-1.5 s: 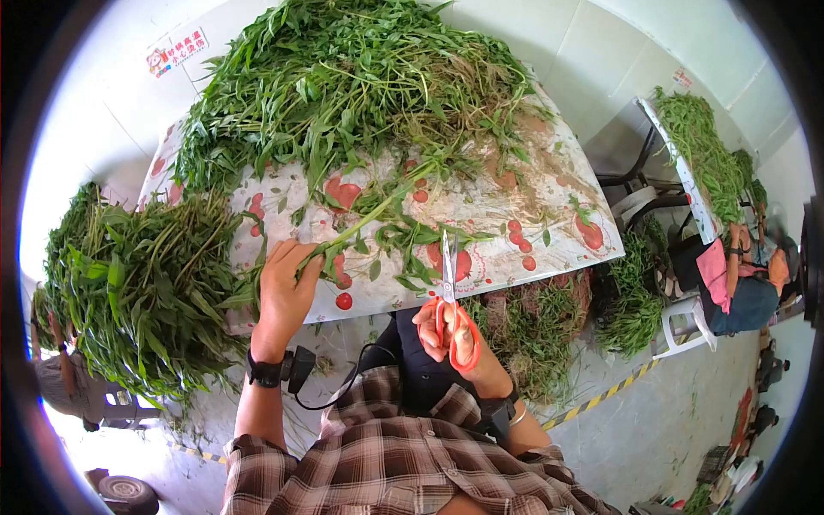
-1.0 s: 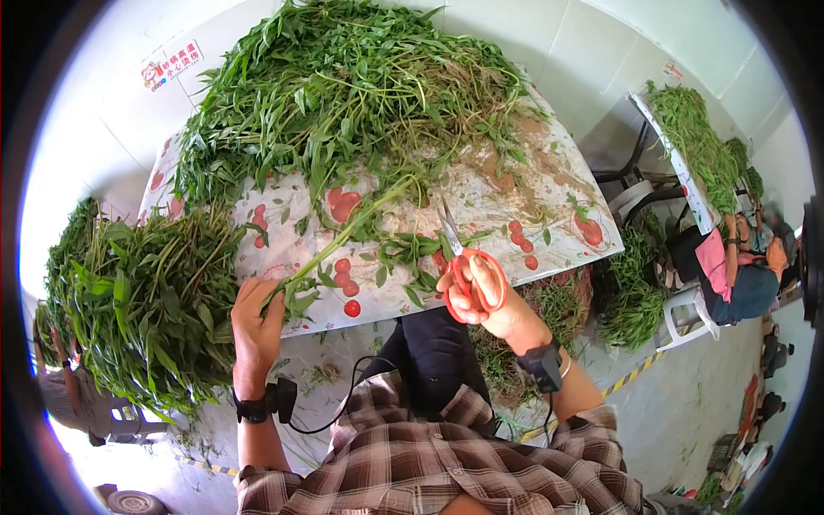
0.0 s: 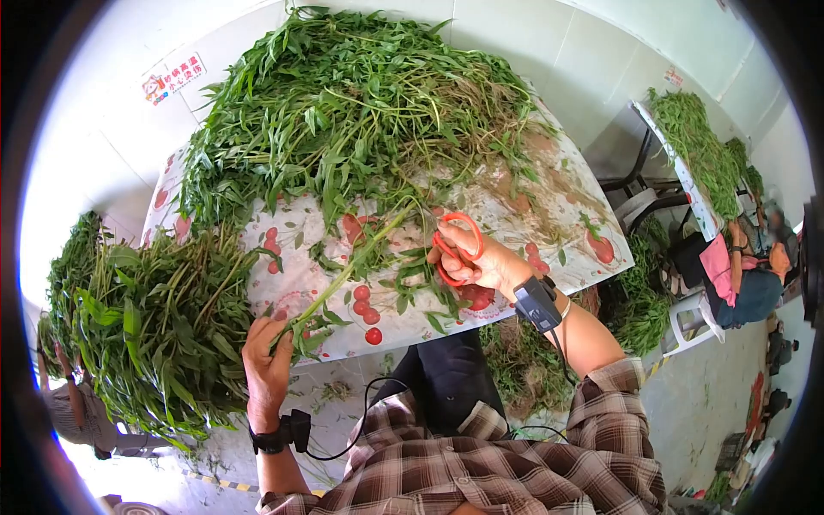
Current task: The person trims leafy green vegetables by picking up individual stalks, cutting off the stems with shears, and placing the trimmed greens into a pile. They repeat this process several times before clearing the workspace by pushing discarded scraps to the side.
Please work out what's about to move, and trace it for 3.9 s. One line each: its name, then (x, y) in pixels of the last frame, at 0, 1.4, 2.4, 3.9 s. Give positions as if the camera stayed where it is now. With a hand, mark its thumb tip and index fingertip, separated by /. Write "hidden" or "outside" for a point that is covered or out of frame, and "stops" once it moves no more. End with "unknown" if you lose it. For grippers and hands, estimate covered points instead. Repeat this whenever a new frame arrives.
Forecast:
orange-handled scissors: (444, 241) (434, 313) (428, 292) (433, 318)
small bunch of long leafy stalks: (322, 299) (331, 305) (345, 311) (375, 312)
left hand: (289, 336)/(289, 327) (314, 331)/(315, 322) (326, 340)/(323, 331) (388, 327)/(369, 304)
right hand: (444, 222)/(436, 261) (444, 323)/(423, 348) (423, 308)/(440, 328) (436, 329)/(430, 352)

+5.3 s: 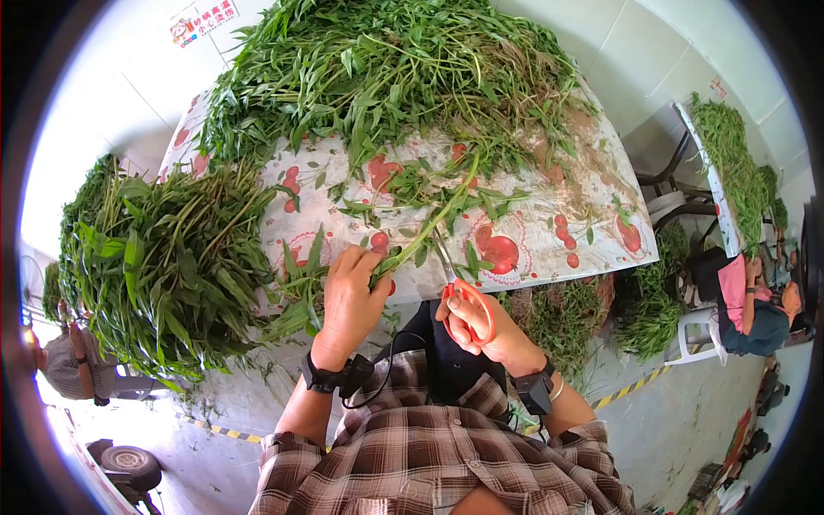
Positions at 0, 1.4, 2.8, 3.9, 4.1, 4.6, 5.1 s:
right hand: (454, 296)/(442, 317) (451, 298)/(441, 319) (447, 306)/(439, 323) (447, 307)/(438, 324) (447, 306)/(439, 324) (448, 308)/(438, 324) (466, 310)/(437, 329)

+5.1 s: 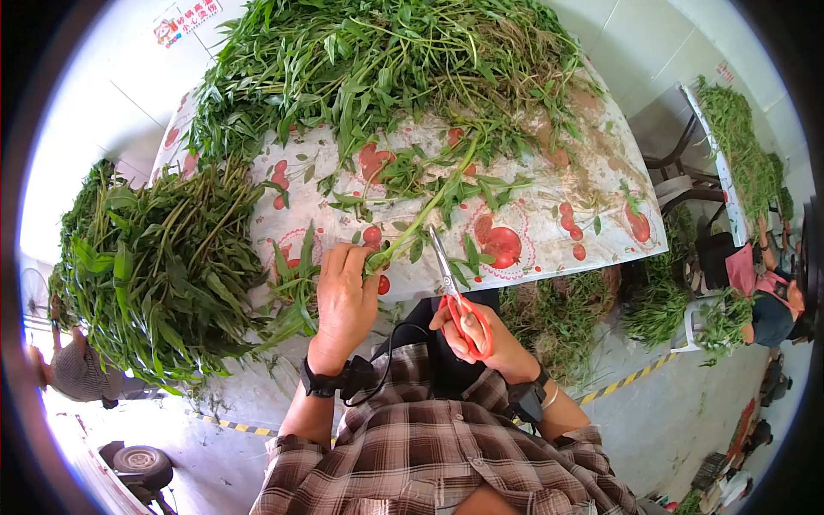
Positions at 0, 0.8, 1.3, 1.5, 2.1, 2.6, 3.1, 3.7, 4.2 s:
orange-handled scissors: (451, 291) (423, 308) (416, 301) (420, 308) (497, 318) (508, 318) (500, 319) (499, 316) (507, 316)
small bunch of long leafy stalks: (379, 259) (364, 267) (362, 271) (317, 273) (397, 166) (387, 177) (280, 158) (104, 253) hidden
cut-off green stem piece: hidden hidden hidden (451, 217) (457, 206) (479, 135) hidden hidden hidden
left hand: (374, 273)/(372, 254) (360, 281)/(358, 264) (363, 285)/(359, 270) (345, 275)/(342, 255) (468, 153)/(444, 137) (450, 159)/(432, 142) (318, 142)/(309, 108) (113, 213)/(100, 201) (113, 225)/(108, 206)
right hand: (464, 310)/(435, 328) (420, 340)/(411, 335) (415, 325)/(420, 340) (422, 332)/(418, 343) (490, 333)/(480, 352) (503, 332)/(489, 351) (492, 334)/(480, 349) (494, 332)/(480, 343) (501, 334)/(490, 347)

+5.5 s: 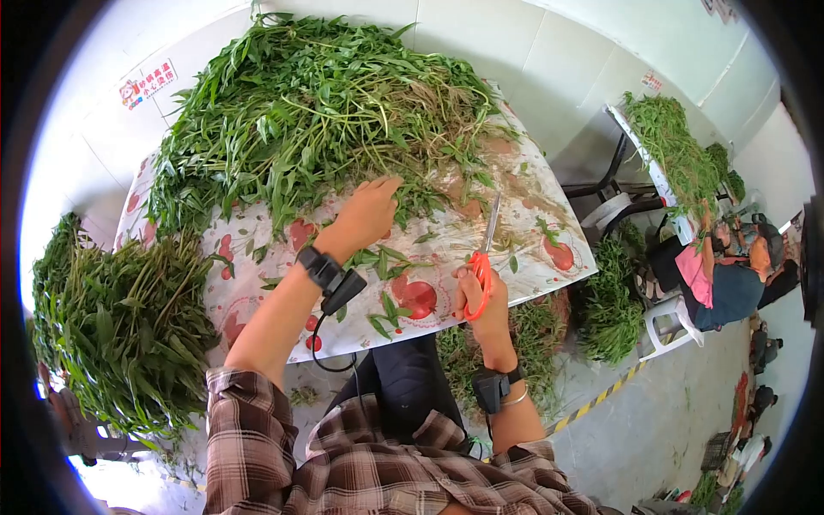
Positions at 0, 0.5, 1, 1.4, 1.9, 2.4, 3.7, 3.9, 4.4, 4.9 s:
orange-handled scissors: (484, 255) (486, 258) (485, 259) (485, 259) (486, 260) (487, 258) (334, 369) (335, 374) (335, 369) (340, 331)
clump of loose leaf scraps: (384, 232) (374, 243) (343, 266) (325, 271) (372, 276) (392, 278) stops
left hand: (393, 204)/(399, 182) (366, 221)/(364, 209) (305, 245)/(310, 233) (262, 253)/(251, 238) (323, 272)/(325, 254) (316, 280)/(312, 259) (283, 257)/(302, 246) (298, 263)/(310, 252) (328, 274)/(330, 256) (319, 311)/(346, 299)
right hand: (463, 268)/(458, 276) (462, 270)/(459, 278) (462, 270)/(463, 277) (465, 269)/(459, 275) (466, 269)/(460, 275) (465, 270)/(456, 274) (314, 413)/(310, 398) (317, 417)/(309, 402) (315, 414)/(311, 401) (327, 362)/(337, 358)

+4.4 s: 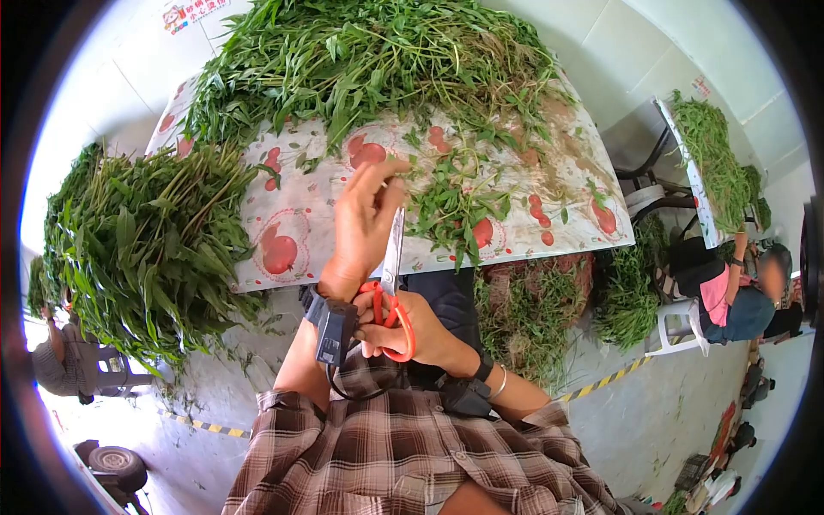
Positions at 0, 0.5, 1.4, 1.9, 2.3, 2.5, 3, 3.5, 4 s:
orange-handled scissors: (389, 286) (398, 247) (308, 248) (306, 244) stops
clump of loose leaf scraps: (453, 202) (453, 202) (493, 176) (554, 188) (556, 195) (581, 201) hidden hidden hidden
left hand: (398, 184)/(403, 167) (391, 214)/(412, 213) (301, 209)/(310, 236) stops
right hand: (359, 334)/(355, 319) (379, 278)/(389, 276) (434, 237)/(437, 187) (479, 219)/(491, 181) (463, 206)/(470, 164) (501, 208)/(515, 171) (596, 261)/(613, 244) (585, 242)/(578, 248) (544, 225)/(543, 221)

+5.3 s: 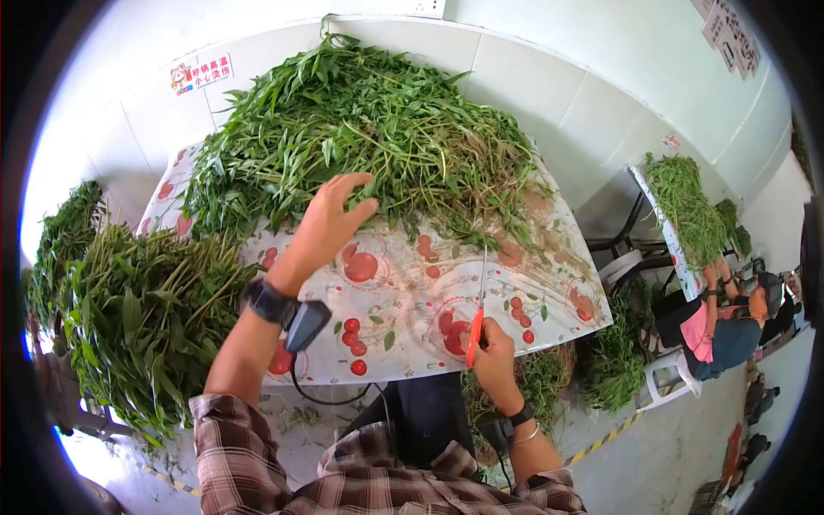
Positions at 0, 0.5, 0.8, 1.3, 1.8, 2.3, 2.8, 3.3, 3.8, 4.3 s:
tangled handful of untrimmed greens: hidden (383, 160) (383, 160) (382, 162) (374, 179) (360, 192) (386, 179) (392, 186) (395, 214) (398, 239)
left hand: (372, 207)/(368, 181) (362, 183)/(348, 131) (364, 184)/(349, 129) (362, 182)/(358, 146) (359, 208)/(365, 184) (348, 222)/(350, 196) (402, 194)/(381, 159) (405, 201)/(390, 184) (401, 240)/(403, 218) (402, 277)/(409, 240)

